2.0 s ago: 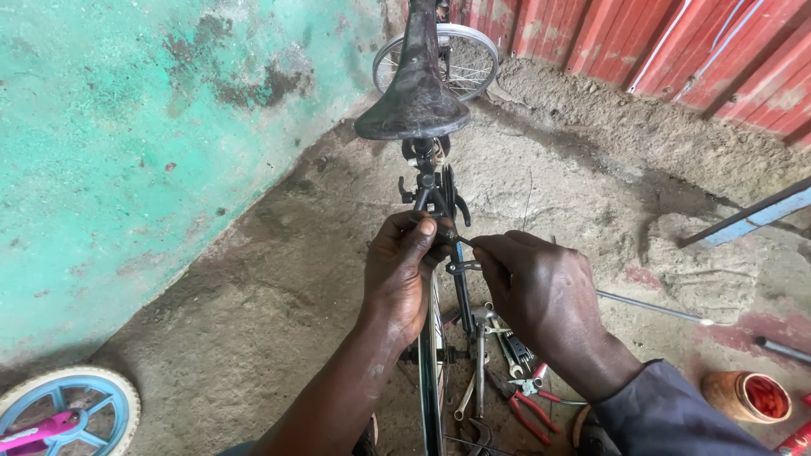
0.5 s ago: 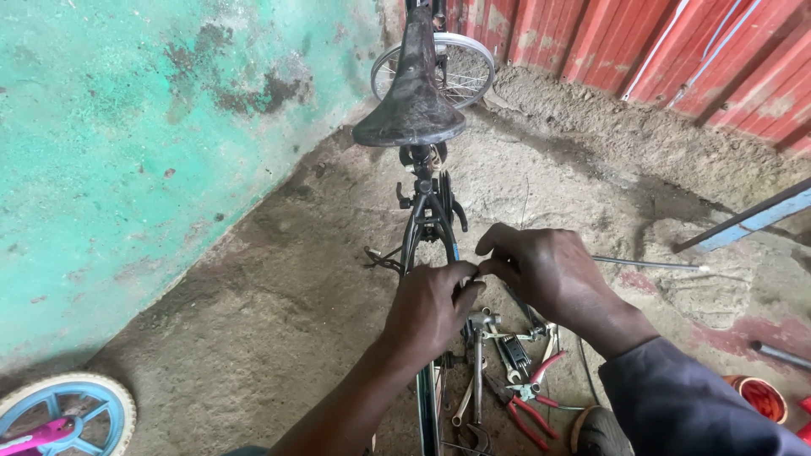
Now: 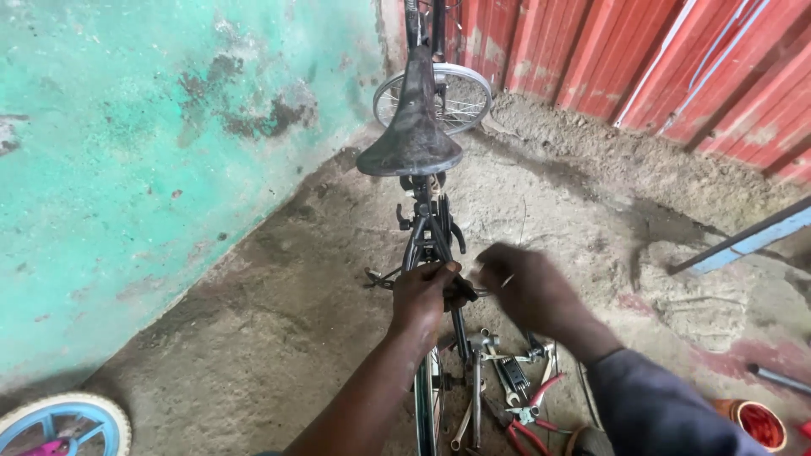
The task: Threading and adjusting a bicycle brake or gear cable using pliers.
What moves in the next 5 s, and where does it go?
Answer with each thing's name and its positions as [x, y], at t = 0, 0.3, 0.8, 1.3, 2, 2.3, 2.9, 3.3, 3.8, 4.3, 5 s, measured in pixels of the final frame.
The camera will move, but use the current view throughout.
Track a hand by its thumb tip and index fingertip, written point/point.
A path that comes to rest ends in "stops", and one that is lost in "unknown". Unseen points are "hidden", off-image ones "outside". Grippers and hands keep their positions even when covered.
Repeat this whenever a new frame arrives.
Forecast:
black cable housing with silver end caps: [482, 293] [476, 279] [465, 254] [467, 251] [475, 220] [361, 201] [388, 229] [367, 231] [391, 231] [306, 217] [312, 249]
short black tubular cable fitting: [456, 286] [468, 307] [482, 306] [478, 314] [480, 283] [480, 270] [463, 260] [468, 256] [461, 258] [462, 249] [470, 242]
left hand: [453, 266]/[455, 271] [462, 277]/[467, 285] [474, 282]/[478, 288] [479, 288]/[483, 296] [492, 294]/[495, 295] [461, 259]/[467, 253] [444, 246]/[458, 241] [444, 245]/[456, 238] [444, 244]/[459, 241] [434, 234]/[450, 226] [427, 235]/[449, 228]
right hand: [478, 273]/[479, 262] [484, 322]/[481, 294] [487, 324]/[478, 299] [502, 319]/[483, 304] [497, 318]/[495, 295] [491, 300]/[493, 278] [459, 273]/[471, 258] [466, 273]/[475, 260] [458, 269]/[466, 257] [466, 266]/[475, 252] [488, 247]/[469, 245]

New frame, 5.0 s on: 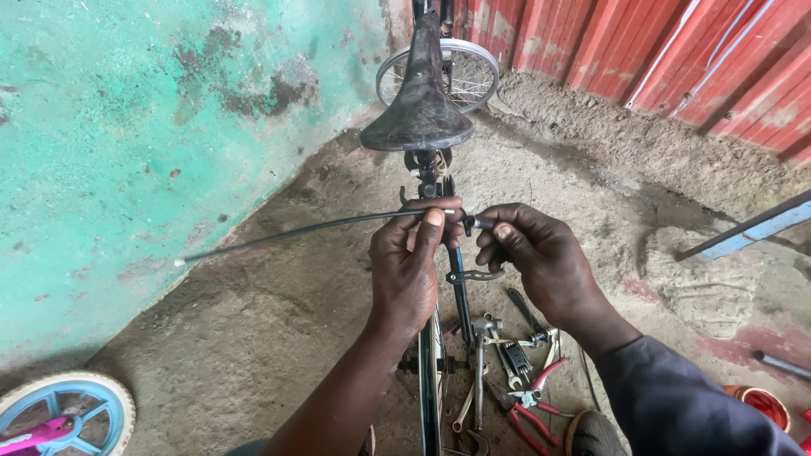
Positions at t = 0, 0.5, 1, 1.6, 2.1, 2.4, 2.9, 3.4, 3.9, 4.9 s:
black cable housing with silver end caps: [317, 227] [312, 185] [430, 111] [603, 174] [509, 218] [508, 256] [499, 253] [503, 269] [454, 331] [447, 329]
short black tubular cable fitting: [482, 223] [499, 231] [461, 223] [466, 228] [470, 233] [471, 245] [460, 246] [463, 251] [466, 257] [448, 255]
thin dark cable: [585, 362] [585, 362] [585, 362] [585, 362] [585, 362] [585, 362] [585, 362] [585, 362] [585, 362] [577, 300]
left hand: [438, 214]/[461, 207] [451, 226]/[470, 234] [452, 231]/[480, 217] [464, 255]/[470, 247] [461, 243]/[469, 231] [465, 251]/[475, 237] [463, 252]/[464, 249] [471, 249]/[470, 261] [451, 246]/[465, 253] [432, 234]/[453, 253]
right hand: [501, 228]/[481, 226] [503, 228]/[483, 219] [481, 237]/[468, 239] [500, 226]/[485, 209] [496, 219]/[484, 267] [487, 228]/[477, 266] [479, 233]/[471, 267] [483, 239]/[477, 287] [450, 273]/[450, 311] [579, 272]/[572, 277]

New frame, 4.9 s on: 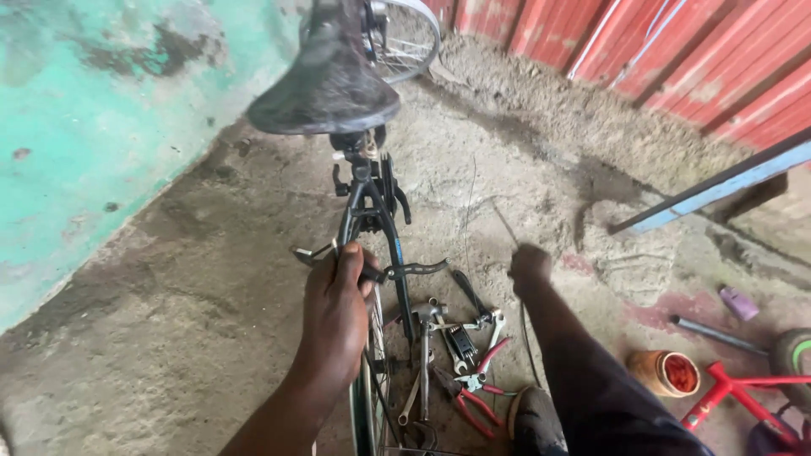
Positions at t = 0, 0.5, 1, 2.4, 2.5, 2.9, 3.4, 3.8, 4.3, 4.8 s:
black cable housing with silver end caps: [371, 367] [338, 390] [306, 374] [279, 386] [279, 395] [298, 404] [289, 398] [297, 393] [307, 387] [317, 381]
short black tubular cable fitting: [370, 272] [285, 279] hidden [305, 263] [309, 256] [311, 265] [328, 268] [329, 277] [298, 245] [303, 244]
thin dark cable: [522, 285] [430, 267] [495, 277] outside outside hidden hidden hidden [292, 386] [227, 454]
left hand: [348, 247]/[376, 268] [252, 242]/[283, 259] [274, 238]/[311, 247] [341, 264]/[348, 266] [327, 268]/[352, 260] [292, 259]/[348, 250] [311, 263]/[352, 260] [325, 283]/[349, 271] [302, 254]/[304, 240] [295, 248]/[314, 226]
right hand: [524, 255]/[517, 259] [466, 223]/[442, 215] [512, 164]/[493, 149] [369, 264]/[358, 272] [367, 267]/[363, 271] [353, 292]/[350, 302] [362, 286]/[358, 291] [366, 293]/[365, 302] [410, 262]/[397, 257] [386, 266]/[380, 259]

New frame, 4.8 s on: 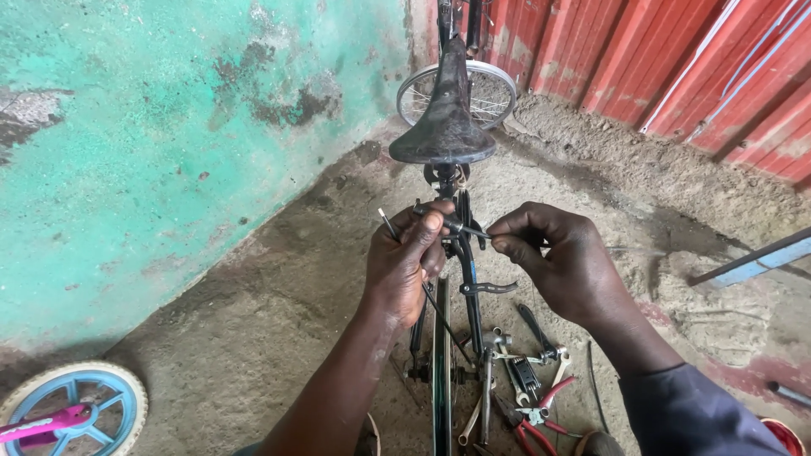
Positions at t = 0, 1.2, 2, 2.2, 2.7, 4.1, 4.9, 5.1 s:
black cable housing with silver end caps: [438, 314] hidden [443, 322] [444, 320] [449, 316] [446, 324] [452, 337] [444, 341]
short black tubular cable fitting: [440, 218] [501, 259] [435, 216] [429, 219] [413, 220] [436, 221] [438, 233] [434, 233]
thin dark cable: [482, 234] hidden [619, 268] [617, 267] [611, 266] [602, 277] [592, 305] [591, 298]
left hand: [437, 218]/[447, 208] [499, 264]/[514, 235] [430, 217]/[419, 205] [416, 210]/[407, 206] [400, 217]/[408, 220] [445, 219]/[429, 211] [455, 249]/[425, 219] [451, 243]/[418, 218]
right hand: [495, 238]/[491, 232] [488, 258]/[479, 257] [493, 239]/[489, 244] [496, 243]/[495, 249] [492, 252]/[490, 248] [489, 245]/[481, 241] [478, 275]/[470, 261] [484, 268]/[475, 260]

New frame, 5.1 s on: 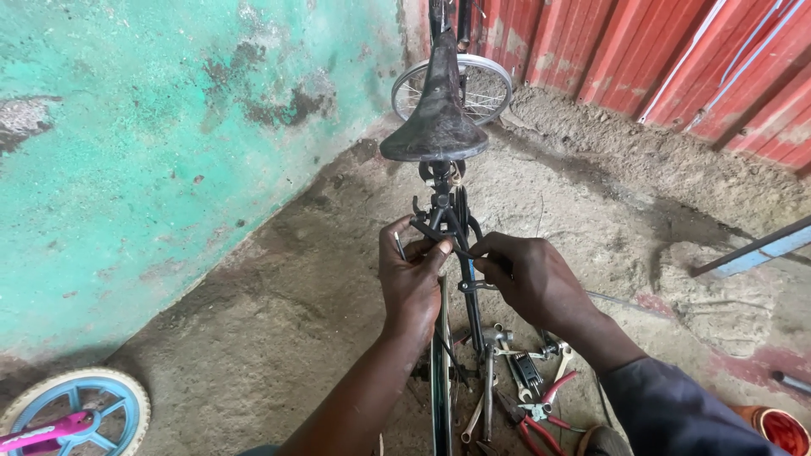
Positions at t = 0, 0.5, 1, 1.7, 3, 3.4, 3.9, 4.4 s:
black cable housing with silver end caps: [441, 339] [445, 341] [447, 328] [442, 326] [399, 330] [413, 358] [452, 359] [452, 364]
short black tubular cable fitting: [428, 231] [440, 228] [448, 227] [445, 228] [441, 223] [468, 260] [489, 276] [466, 269]
thin dark cable: [588, 293] [596, 289] [601, 287] [602, 273] [467, 300] [441, 302] [438, 315] [384, 203]
left hand: [445, 241]/[412, 215] [449, 243]/[428, 218] [454, 237]/[438, 218] [444, 232]/[435, 221] [439, 254]/[440, 191] [455, 273]/[462, 257] [460, 270]/[474, 269] [461, 262]/[474, 264]
right hand: [479, 265]/[469, 257] [489, 262]/[479, 256] [498, 254]/[491, 250] [492, 254]/[486, 260] [480, 318]/[471, 323] [482, 274]/[474, 242] [481, 286]/[472, 280] [479, 280]/[468, 280]

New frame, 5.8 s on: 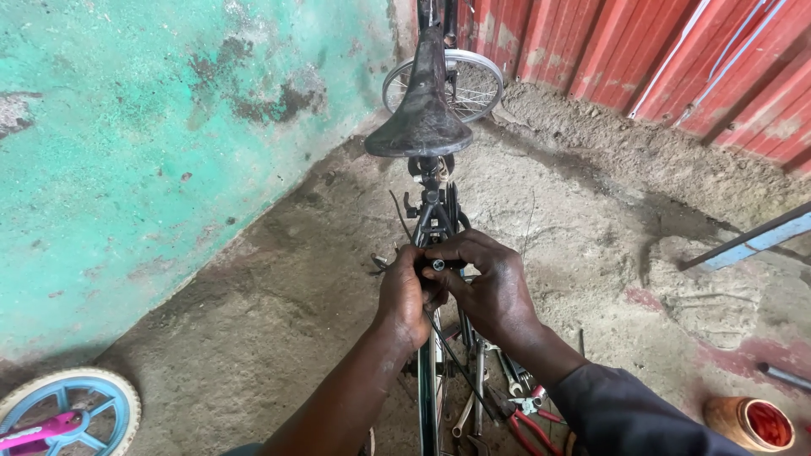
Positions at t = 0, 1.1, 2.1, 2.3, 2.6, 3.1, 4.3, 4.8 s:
black cable housing with silver end caps: [450, 352] [446, 345] [444, 345] [443, 343] [438, 343] [426, 331] [402, 285] [408, 282]
short black tubular cable fitting: [435, 265] [437, 258] [437, 259] [437, 259] [441, 257] [429, 242] [429, 247] [439, 250]
thin dark cable: [403, 222] [387, 213] [380, 209] [378, 206] [372, 208] [344, 191] [329, 173] [330, 187]
left hand: [426, 252]/[433, 262] [413, 230]/[429, 248] [411, 232]/[428, 250] [411, 232]/[428, 250] [415, 233]/[431, 246] [405, 222]/[424, 231] [405, 225]/[431, 231] [419, 232]/[436, 246]
right hand: [425, 271]/[427, 254] [429, 261]/[431, 249] [428, 263]/[430, 249] [430, 263]/[431, 250] [434, 265]/[436, 248] [439, 259]/[442, 243] [442, 259]/[441, 246] [446, 260]/[447, 246]

